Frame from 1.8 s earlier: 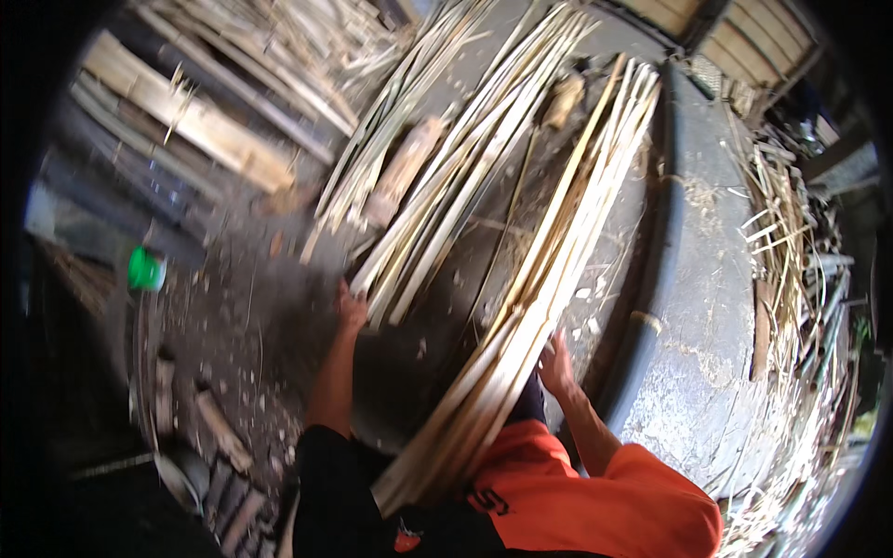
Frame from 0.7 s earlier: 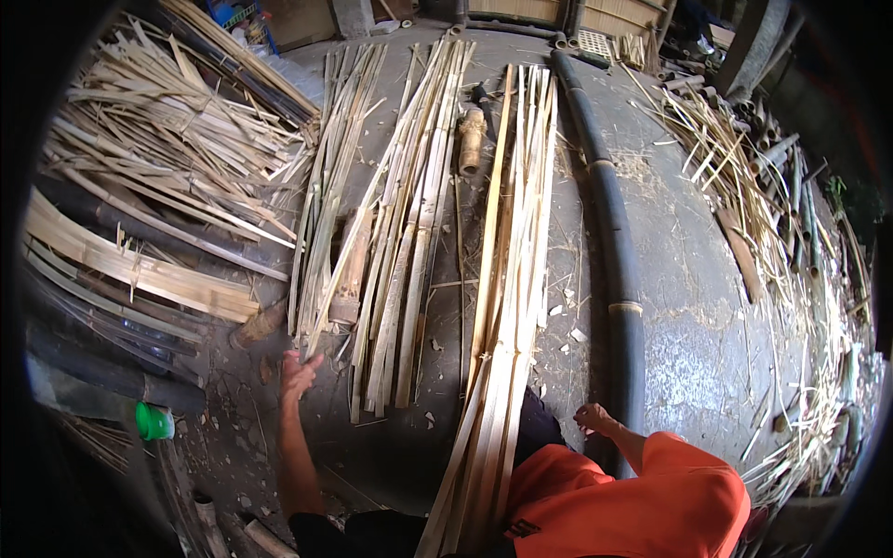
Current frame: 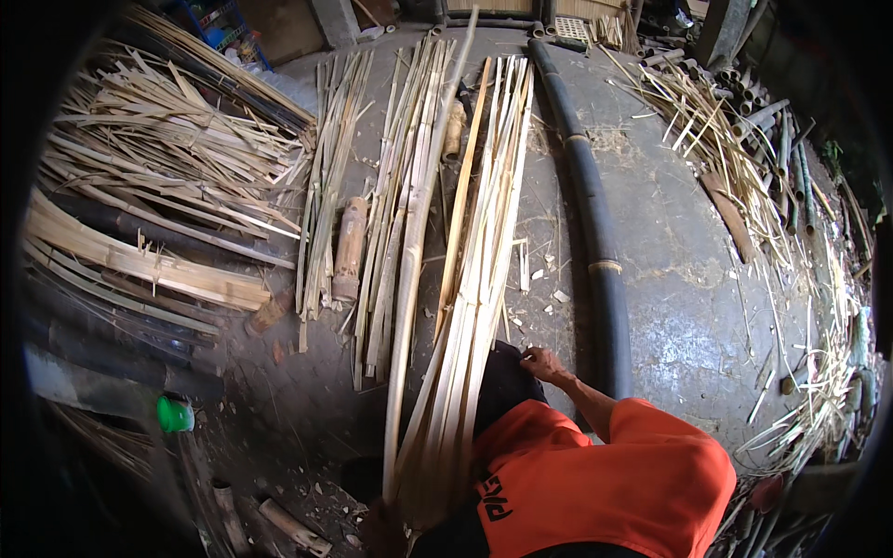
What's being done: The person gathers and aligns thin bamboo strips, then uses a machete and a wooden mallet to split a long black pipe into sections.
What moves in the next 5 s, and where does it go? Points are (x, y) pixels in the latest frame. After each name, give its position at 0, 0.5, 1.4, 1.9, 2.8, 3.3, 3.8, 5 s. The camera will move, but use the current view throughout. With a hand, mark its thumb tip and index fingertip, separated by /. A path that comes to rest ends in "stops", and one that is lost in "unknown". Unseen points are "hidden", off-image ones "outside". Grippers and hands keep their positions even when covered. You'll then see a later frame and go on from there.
bundle of pale bamboo strips: (472, 293) (472, 293) (432, 183) (448, 135) (430, 123) (443, 133) (439, 149) (442, 152)
thin bamboo tying strip: hidden hidden hidden hidden (511, 77) (510, 100) (487, 103) (408, 111)
left hand: (397, 500)/(391, 507) (379, 503)/(356, 483) (442, 179)/(419, 185) (436, 181)/(416, 172) (424, 144)/(410, 151) (436, 172)/(426, 185) (402, 164)/(412, 181) (427, 153)/(420, 163)
right hand: (521, 364)/(523, 357) (522, 303)/(527, 300) (468, 134)/(440, 146) (453, 135)/(442, 153) (435, 121)/(422, 135) (539, 157)/(546, 158) (496, 177)/(495, 186) (409, 137)/(412, 141)

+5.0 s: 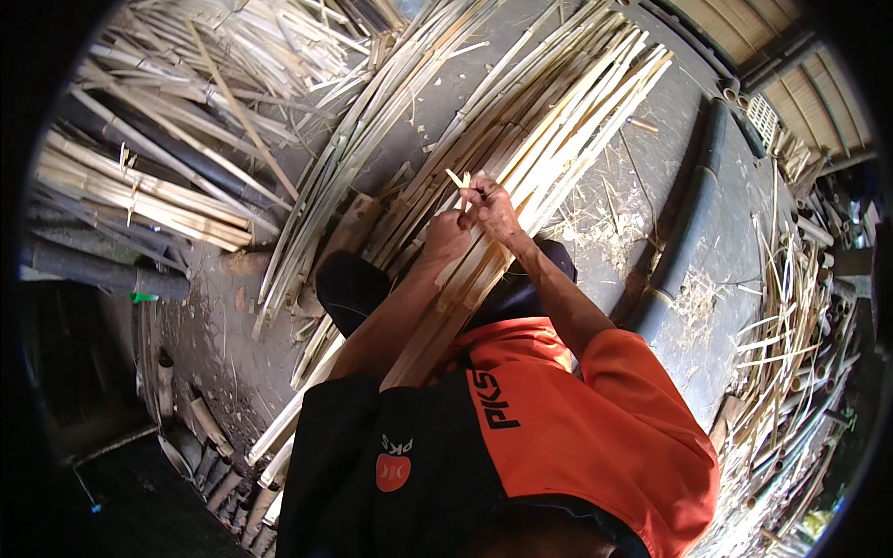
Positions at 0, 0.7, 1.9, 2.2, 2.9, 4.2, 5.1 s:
bundle of pale bamboo strips: (495, 230) (380, 246) (372, 273) (377, 275) (381, 276) (385, 263) (390, 264)
thin bamboo tying strip: (463, 193) (333, 193) (360, 238) (377, 237) (368, 258) (387, 243) (393, 247)
left hand: (473, 222)/(460, 220) (381, 274)/(352, 231) (376, 245)/(371, 236) (374, 250)/(369, 240) (393, 264)/(324, 236) (377, 242)/(376, 235) (382, 239)/(384, 232)
right hand: (460, 194)/(462, 197) (332, 185)/(334, 199) (390, 227)/(370, 232) (403, 236)/(408, 233) (369, 252)/(380, 252) (399, 248)/(395, 241) (396, 252)/(396, 247)

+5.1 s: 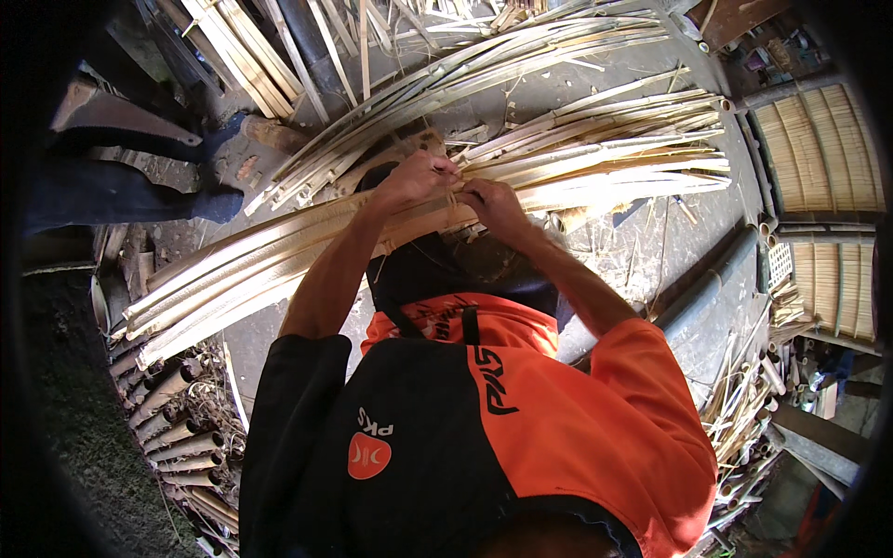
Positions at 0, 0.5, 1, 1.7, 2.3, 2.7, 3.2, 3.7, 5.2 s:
bundle of pale bamboo strips: (433, 206) (435, 206) (432, 205) (509, 191) (544, 133) (537, 145) (485, 153) (492, 152) (492, 152)
bundle of greenish bamboo strips: (419, 91) (419, 91) (419, 91) (419, 91) (419, 91) (419, 91) (419, 91) (424, 82) (497, 86)
thin bamboo tying strip: (452, 193) (451, 193) (451, 189) (492, 132) stops
left hand: (452, 180)/(455, 174) (451, 183)/(455, 176) (446, 182)/(449, 174) (322, 291)/(303, 228) (395, 238)/(382, 171) (434, 212)/(421, 160) (423, 213)/(398, 165) (354, 145)/(318, 127) (356, 185)/(352, 177)
right hand: (462, 199)/(464, 195) (462, 203)/(461, 196) (461, 204)/(452, 189) (588, 194)/(564, 175) (639, 118)/(618, 112) (532, 219)/(526, 221) (523, 267)/(523, 261) (525, 278)/(529, 271) (407, 124)/(408, 122)

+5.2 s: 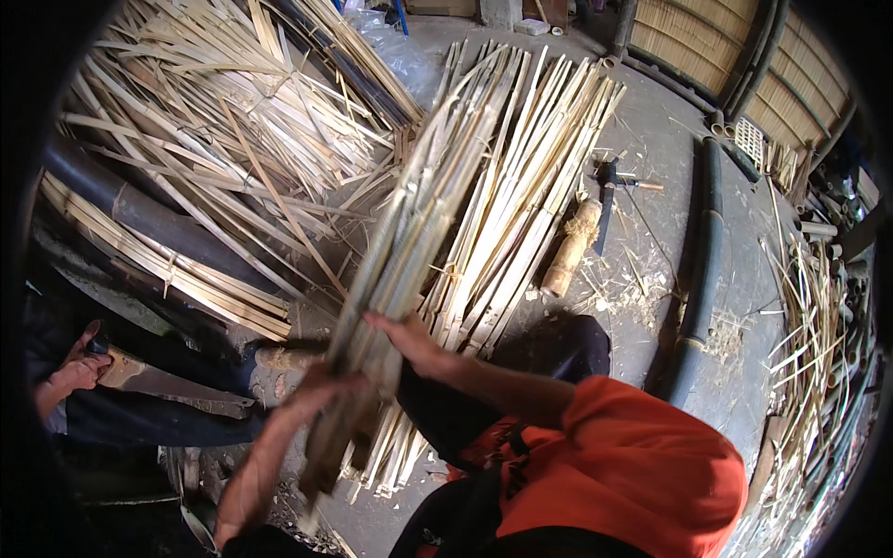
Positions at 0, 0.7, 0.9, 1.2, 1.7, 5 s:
bundle of greenish bamboo strips: (405, 251) (490, 252) (464, 272) (461, 299) (419, 328) (662, 191)
left hand: (361, 380)/(358, 372) (444, 281)/(431, 274) (411, 294)/(430, 292) (460, 313)/(465, 323) (385, 403)/(382, 384) (646, 308)/(602, 204)
right hand: (368, 315)/(372, 308) (484, 248)/(474, 250) (419, 286)/(464, 254) (474, 278)/(502, 283) (410, 376)/(399, 358) unknown

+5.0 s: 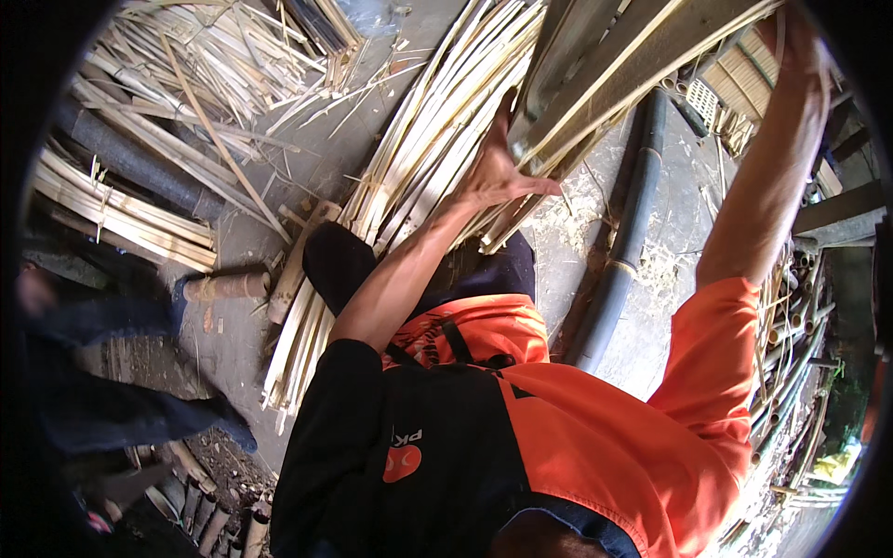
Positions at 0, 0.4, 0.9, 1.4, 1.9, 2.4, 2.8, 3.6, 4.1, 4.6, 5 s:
bundle of greenish bamboo strips: (586, 98) (594, 95) (615, 84) (598, 41) outside (440, 217) (452, 224) (466, 213) (459, 203) (458, 187) (483, 165)
left hand: (561, 197)/(514, 93) (554, 193)/(514, 96) (573, 199)/(552, 112) (572, 119)/(545, 73) (366, 42)/outside (356, 330)/(334, 287) (352, 332)/(343, 310) (416, 235)/(409, 240) (403, 201)/(396, 206) (415, 248)/(405, 241) (405, 233)/(398, 245)

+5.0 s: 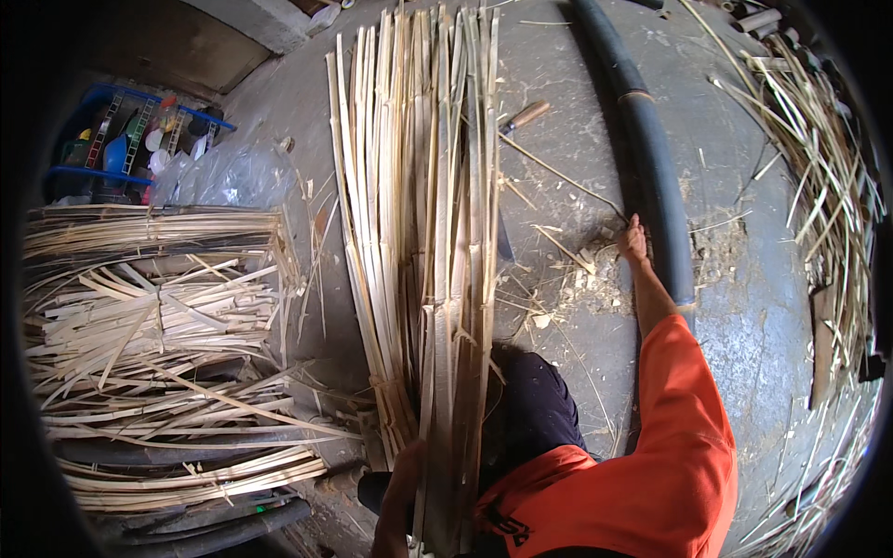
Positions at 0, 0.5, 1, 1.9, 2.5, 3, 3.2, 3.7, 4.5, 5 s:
bundle of greenish bamboo strips: (458, 300) (457, 294) (444, 299) (470, 391) (472, 400) (464, 426) (460, 427) (440, 436) (394, 465) (396, 467)
thin bamboo tying strip: (561, 174) (552, 193) (561, 211) (513, 431) (522, 442) (461, 410) (433, 407) (385, 413) (354, 433) (348, 437)
left hand: (424, 446)/(429, 446) (444, 452)/(433, 448) (430, 468)/(418, 462) (437, 383)/(451, 380) (430, 395)/(439, 384) (423, 404)/(428, 402) (426, 408)/(428, 405) (450, 435)/(418, 410) (398, 451)/(371, 444) (396, 451)/(380, 444)
right hand: (623, 230)/(632, 216) (617, 234)/(619, 233) (600, 259)/(603, 257) (559, 444)/(550, 438) (568, 451)/(559, 436) (453, 428)/(456, 421) (407, 419)/(404, 400) (377, 422)/(386, 425) (352, 451)/(358, 453) (402, 458)/(380, 464)

